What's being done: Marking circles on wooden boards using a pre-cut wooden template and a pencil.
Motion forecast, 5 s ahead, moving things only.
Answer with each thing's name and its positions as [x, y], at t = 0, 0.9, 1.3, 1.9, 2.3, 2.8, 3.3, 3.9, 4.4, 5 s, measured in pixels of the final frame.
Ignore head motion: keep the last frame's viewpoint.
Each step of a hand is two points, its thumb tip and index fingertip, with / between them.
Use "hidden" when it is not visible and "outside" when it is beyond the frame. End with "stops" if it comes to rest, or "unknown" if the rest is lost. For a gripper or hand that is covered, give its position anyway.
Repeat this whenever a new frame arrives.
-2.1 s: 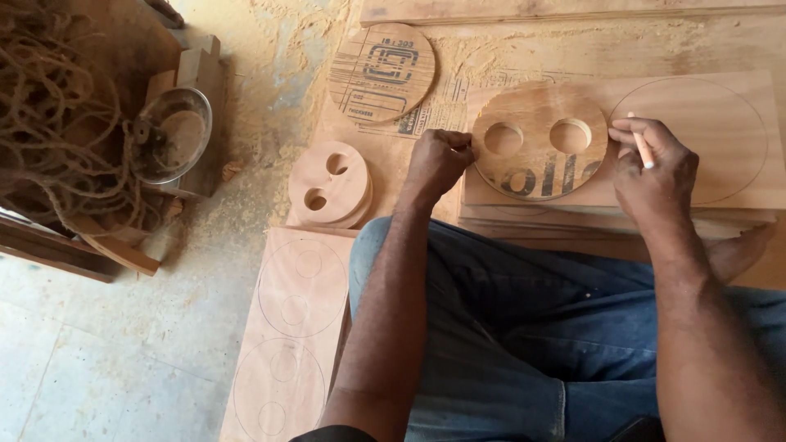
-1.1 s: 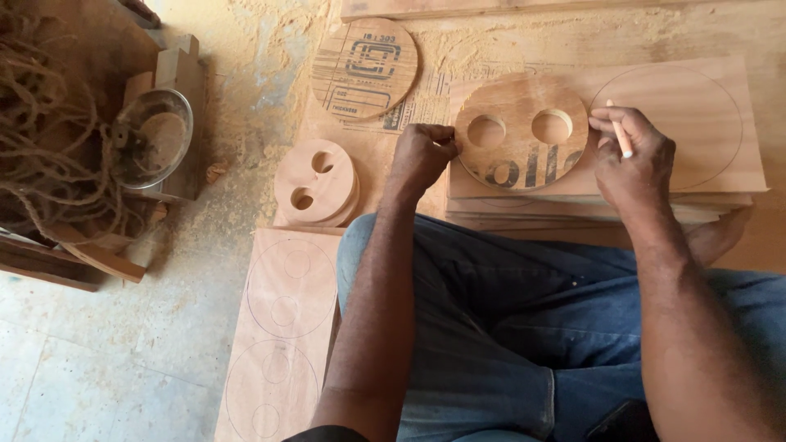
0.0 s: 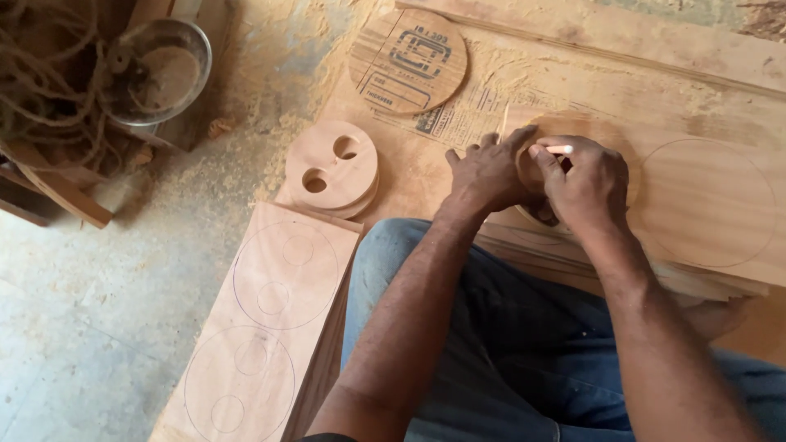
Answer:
round wooden template with two holes and black lettering: [577, 169] [565, 170] [568, 169] [566, 172] [568, 172] [624, 177] [720, 190] [720, 190] [715, 190] [714, 191]
orange pencil with white end: [554, 150] [627, 135] [625, 151] [613, 172] [776, 169] [727, 200] outside outside stops
left hand: [551, 208]/[530, 124] [547, 209]/[527, 121] [545, 210]/[525, 122] [543, 213]/[522, 125] [539, 219]/[521, 127] [570, 233]/[551, 136] [655, 238]/[653, 140] [650, 237]/[645, 155] [653, 240]/[640, 136] [648, 239]/[641, 138]
right hand: [533, 148]/[541, 145] [606, 133]/[595, 144] [604, 149]/[605, 153] [593, 174]/[613, 173] [749, 160]/[735, 165] [709, 201]/[716, 181] outside outside outside outside

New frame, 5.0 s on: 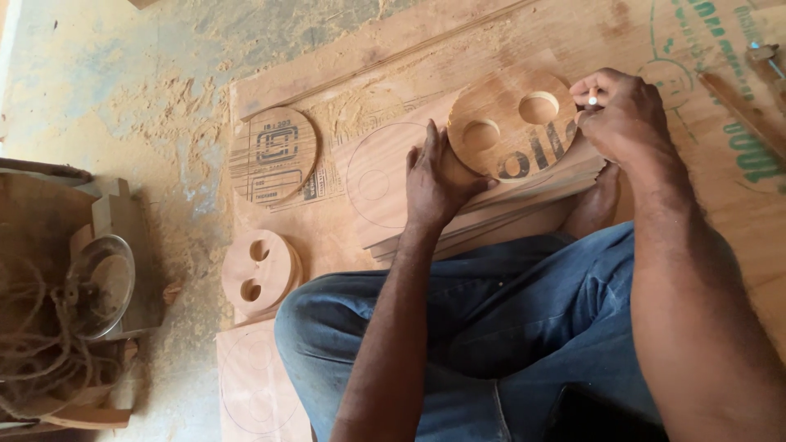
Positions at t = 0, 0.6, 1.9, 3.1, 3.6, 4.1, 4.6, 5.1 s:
orange pencil with white end: [593, 95] [595, 91] [597, 94] [602, 91] [604, 92] [545, 95] [490, 117] [484, 126]
left hand: [497, 188]/[435, 121] [498, 185]/[428, 120] [499, 186]/[429, 119] [500, 184]/[427, 119] [501, 184]/[429, 117] [502, 172]/[422, 107] [503, 178]/[420, 108] [506, 178]/[425, 112]
right hand: [581, 115]/[578, 93] [582, 114]/[578, 91] [585, 116]/[581, 96] [587, 116]/[584, 94] [589, 114]/[585, 93] [533, 91]/[531, 94] [467, 127]/[478, 125] [467, 134]/[482, 125]

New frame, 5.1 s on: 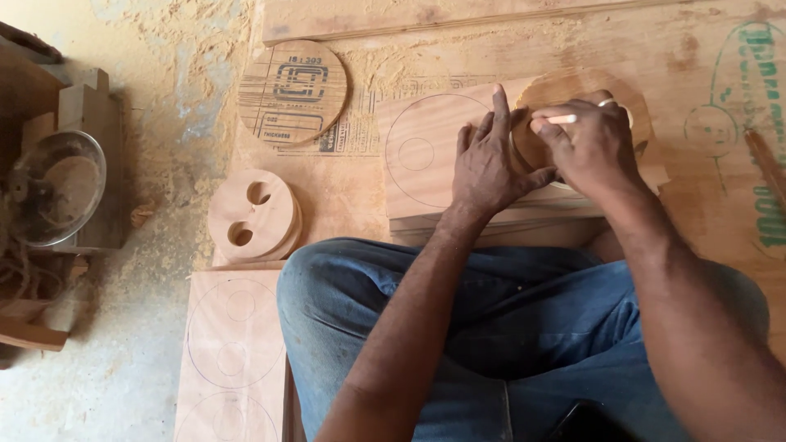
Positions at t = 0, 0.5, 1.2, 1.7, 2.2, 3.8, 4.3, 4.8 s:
orange pencil with white end: [555, 120] [684, 73] [629, 85] [632, 100] [709, 92] hidden hidden hidden
rectangular plywood board with pencilled circles: [513, 141] [513, 141] [513, 141] [513, 141] [513, 141] [180, 206] [237, 373] [213, 376]
left hand: [562, 178]/[501, 89] [557, 175]/[491, 87] [557, 179]/[502, 94] [554, 179]/[498, 96] [560, 176]/[501, 93] [16, 314]/[66, 323] outside [193, 382]/[161, 371]
right hand: [537, 123]/[551, 118] [651, 79]/[645, 92] [613, 100]/[625, 113] [613, 105]/[616, 117] [681, 91]/[677, 85] unknown

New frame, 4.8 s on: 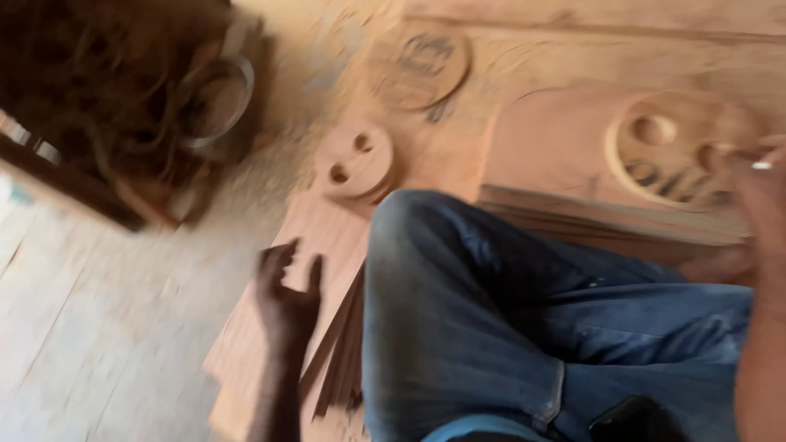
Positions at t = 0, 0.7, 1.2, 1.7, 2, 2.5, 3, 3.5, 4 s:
orange pencil with white end: hidden [682, 139] [665, 136] [660, 142] stops
left hand: [317, 262]/[297, 245] [524, 126]/[516, 115] [524, 138]/[514, 129] [524, 142]/[512, 127] stops

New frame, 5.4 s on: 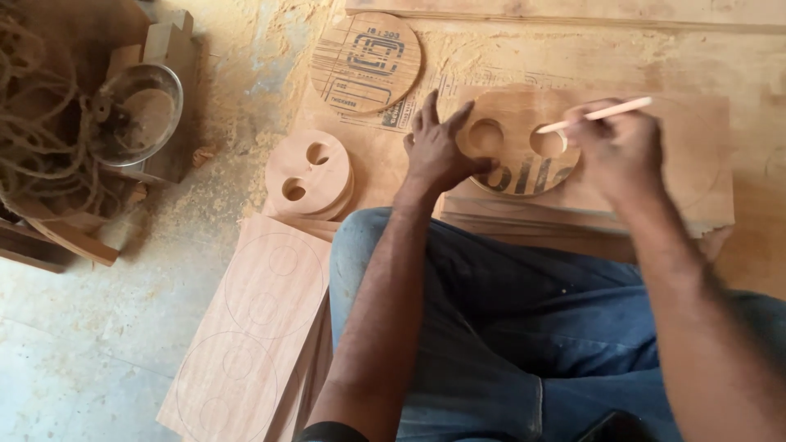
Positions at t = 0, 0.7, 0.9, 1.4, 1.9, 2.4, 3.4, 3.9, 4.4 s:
round wooden template with two holes and black lettering: [519, 140] [502, 138] [507, 135] [512, 135] [514, 136] [514, 136] [541, 140] [668, 143] [657, 141]
orange pencil with white end: [596, 114] [498, 108] [484, 107] [555, 88] [558, 116] [545, 134] [651, 147] [768, 153] [761, 152]
left hand: [494, 170]/[468, 103] [490, 168]/[467, 112] [492, 169]/[466, 110] [490, 173]/[467, 112] [490, 177]/[466, 112] [489, 176]/[466, 111] [522, 180]/[478, 121] [614, 199]/[593, 108] [614, 199]/[589, 87]
right hand: [575, 117]/[571, 119] [479, 114]/[488, 123] [484, 118]/[502, 127] [526, 102]/[530, 111] [537, 120]/[541, 128] [530, 134]/[544, 133] [629, 166]/[637, 138] [736, 161]/[755, 133] [721, 166]/[738, 141]

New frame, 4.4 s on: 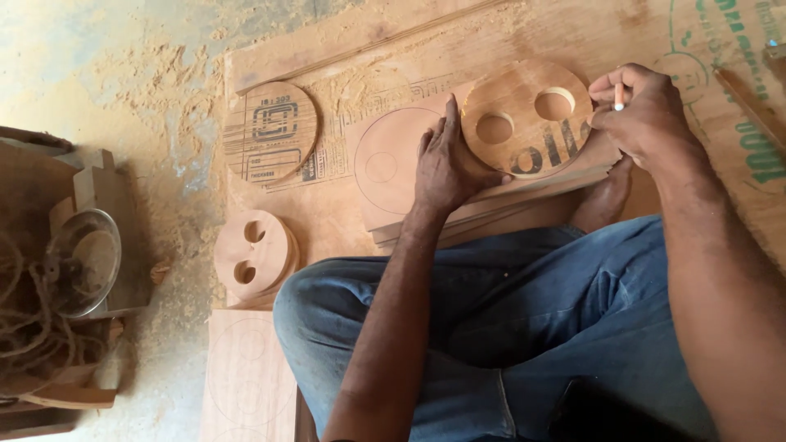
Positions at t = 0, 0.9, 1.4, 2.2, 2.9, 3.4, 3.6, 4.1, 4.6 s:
orange pencil with white end: [619, 95] [619, 92] [618, 92] [622, 94] [633, 90] [628, 93] [628, 94] [660, 67] [517, 104]
left hand: [511, 183]/[446, 96] [513, 183]/[436, 90] [513, 181]/[435, 90] [514, 183]/[438, 92] [513, 181]/[438, 91] [512, 184]/[437, 93] [513, 184]/[437, 93] [518, 180]/[445, 94] [517, 174]/[467, 108]
right hand: [593, 118]/[597, 91] [592, 116]/[598, 89] [593, 118]/[597, 90] [596, 117]/[599, 92] [607, 111]/[605, 88] [608, 112]/[603, 91] [608, 112]/[602, 91] [622, 67]/[615, 53] [500, 112]/[507, 105]

